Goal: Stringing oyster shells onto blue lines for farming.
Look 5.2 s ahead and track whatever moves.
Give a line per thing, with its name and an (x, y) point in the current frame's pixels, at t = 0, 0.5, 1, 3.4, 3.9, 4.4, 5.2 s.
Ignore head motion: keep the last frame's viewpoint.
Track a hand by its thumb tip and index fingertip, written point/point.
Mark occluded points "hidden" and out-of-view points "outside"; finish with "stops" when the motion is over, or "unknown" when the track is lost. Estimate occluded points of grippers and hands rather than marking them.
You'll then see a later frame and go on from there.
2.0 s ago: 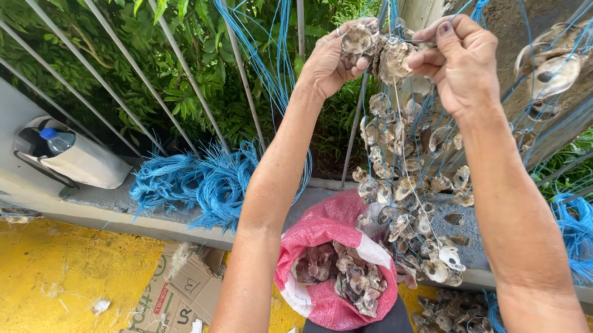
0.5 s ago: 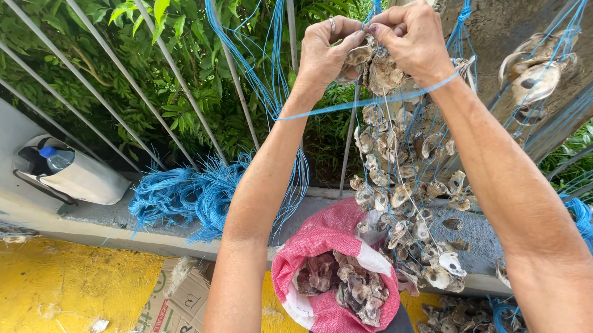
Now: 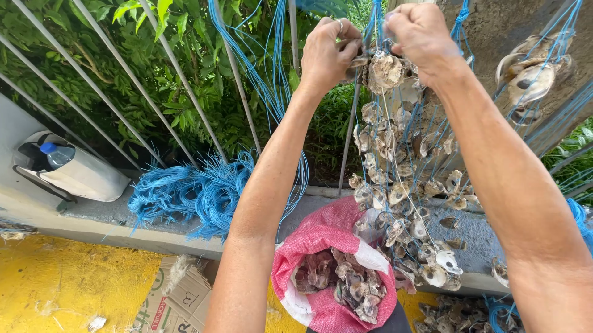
blue line: (376, 23) (365, 126) (336, 160) (360, 273) (352, 248) (356, 251) (442, 261)
left hand: (356, 40)/(355, 40) (349, 36)/(349, 32) (351, 36)/(351, 28) (315, 169)/(308, 175) (310, 268)/(317, 257) (355, 273)/(360, 261) (328, 272)/(326, 255)
right hand: (388, 18)/(382, 29) (376, 199)/(360, 195) (331, 283)/(318, 278) (358, 325)/(353, 320) outside outside (391, 290)/(385, 287)

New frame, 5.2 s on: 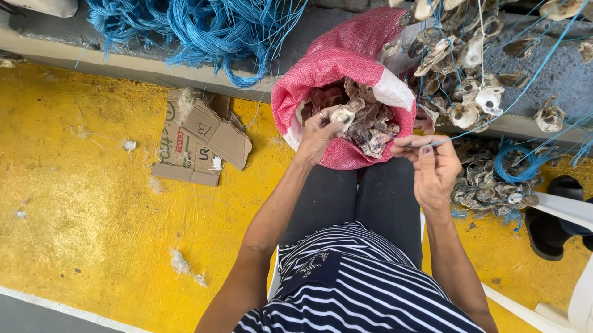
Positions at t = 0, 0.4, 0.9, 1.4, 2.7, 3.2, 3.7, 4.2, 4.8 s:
blue line: (505, 113) (477, 104) (471, 110) (471, 114) outside outside outside outside outside
cream oyster shell: (342, 117) (355, 123) (361, 130) (364, 129) (367, 143) outside outside outside outside
left hand: (344, 126)/(343, 106) (356, 124)/(358, 109) (363, 130)/(363, 117) (366, 131)/(368, 116) (369, 133)/(378, 128) outside outside outside outside
right hand: (421, 146)/(413, 143) (406, 139)/(398, 137) (412, 133)/(404, 130) (414, 133)/(407, 130) (381, 149)/(374, 140) (431, 153)/(428, 148) (443, 142)/(461, 102) outside outside

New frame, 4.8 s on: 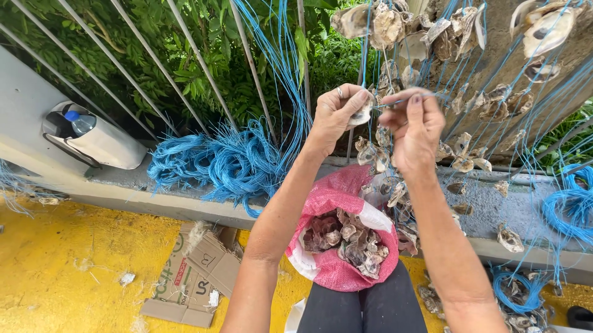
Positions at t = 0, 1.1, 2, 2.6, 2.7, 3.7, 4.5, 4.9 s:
blue line: (367, 65) (377, 72) (374, 162) (369, 167) (368, 167) (387, 205) (389, 214) (391, 219)
left hand: (364, 93)/(369, 97) (368, 92)/(364, 86) (375, 96)/(379, 85) (367, 105)/(375, 98) (369, 103)/(374, 99) unknown
right hand: (413, 94)/(401, 94) (376, 84)/(379, 84) (373, 218)/(364, 216) (367, 224)/(359, 222) (365, 228)/(357, 226) (389, 249)/(383, 247) (390, 275)/(384, 270) (397, 280)/(392, 277)

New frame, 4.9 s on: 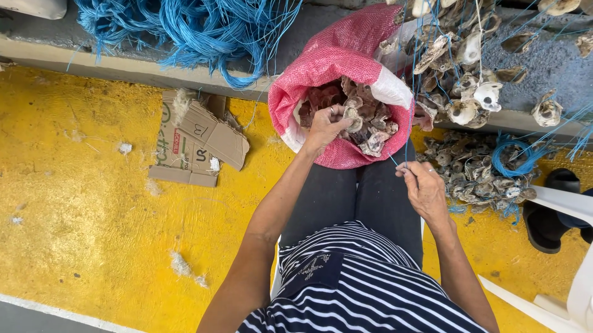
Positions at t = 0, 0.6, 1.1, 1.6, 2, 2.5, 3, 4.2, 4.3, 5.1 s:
blue line: (412, 97) (424, 106) (411, 106) (412, 109) (413, 107) (408, 108) (412, 108) (412, 109) (414, 108) (361, 57)
white oyster shell with dark spot: hidden hidden hidden hidden hidden (337, 114) (325, 120) (325, 120) (326, 121) (347, 122)
left hand: (351, 118)/(351, 112) (330, 112)/(328, 97) (363, 115)/(367, 99) (346, 99)/(341, 95) (345, 127)/(344, 121) (324, 119)/(325, 106) (309, 123)/(314, 108) (325, 116)/(315, 96) (324, 125)/(313, 105) (344, 115)/(345, 101)
right hand: (405, 169)/(400, 166) (411, 178)/(405, 175) (402, 178)/(397, 174) (404, 176)/(399, 173) (404, 177)/(399, 173) (399, 177)/(395, 173) (403, 177)/(399, 173) (402, 177)/(398, 174) (402, 179)/(397, 175) (415, 135)/(400, 134)

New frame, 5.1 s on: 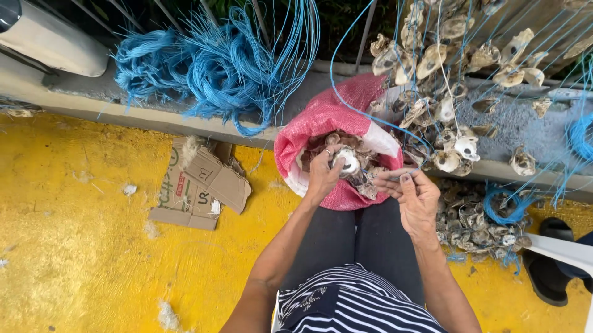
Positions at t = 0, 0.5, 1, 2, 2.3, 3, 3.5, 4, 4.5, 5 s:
blue line: (357, 109) (350, 114) (361, 114) (341, 84) (367, 61) (374, 55) (381, 45) (389, 29) (396, 36) (384, 109)
white oyster shell with dark spot: (347, 163) (347, 159) (359, 162) (341, 142) (375, 116) (370, 126) (370, 121) (368, 119) (379, 120) (367, 105)
left hand: (343, 157)/(344, 146) (348, 157)/(346, 142) (353, 164)/(356, 148) (345, 125)/(357, 119) (374, 88)/(388, 93) (372, 94)/(379, 94) (375, 83)/(377, 79) (369, 81)/(368, 73) (383, 83)/(374, 71) (373, 80)/(369, 66)
right hand: (405, 173)/(393, 172) (391, 165)/(381, 165) (396, 165)/(385, 164) (428, 176)/(425, 169) (430, 173)/(428, 168) (394, 97)/(390, 94) (398, 57)/(394, 39) (391, 62)/(386, 47) (396, 75)/(397, 76) (387, 147)/(386, 147)

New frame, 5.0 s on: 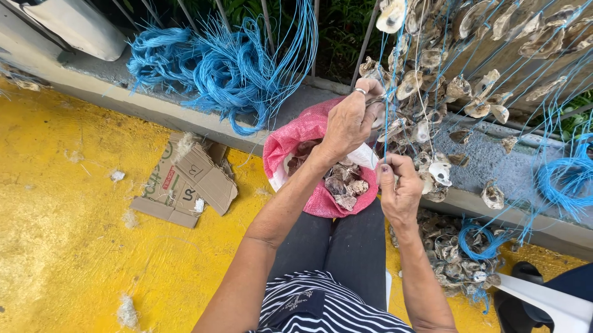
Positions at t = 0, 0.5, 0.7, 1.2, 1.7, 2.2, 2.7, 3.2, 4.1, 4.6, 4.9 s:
blue line: (386, 130) (368, 143) (368, 146) (365, 149) (373, 155) (381, 143) (381, 146) (380, 146) (375, 150) (374, 150) (380, 152)
white oyster shell with dark spot: (375, 115) (368, 110) (366, 114) (362, 117) (370, 81) stops
left hand: (379, 103)/(378, 90) (378, 101)/(387, 87) (382, 104)/(389, 92) (383, 97)/(385, 91) (333, 158)/(335, 157) (349, 150)/(359, 137) (338, 167)/(354, 151) (315, 176)/(324, 162) (321, 162)/(324, 156) (343, 171)/(344, 165) (348, 170)/(341, 165)
right hand: (384, 164)/(383, 165) (363, 185)/(357, 175) (361, 181)/(351, 171) (360, 185)/(354, 180) (362, 193)/(356, 191) (375, 173)/(370, 170) (378, 173)/(374, 170) (376, 172)/(371, 169) (369, 173)/(363, 171) (370, 177)/(364, 176) (375, 184)/(368, 182)

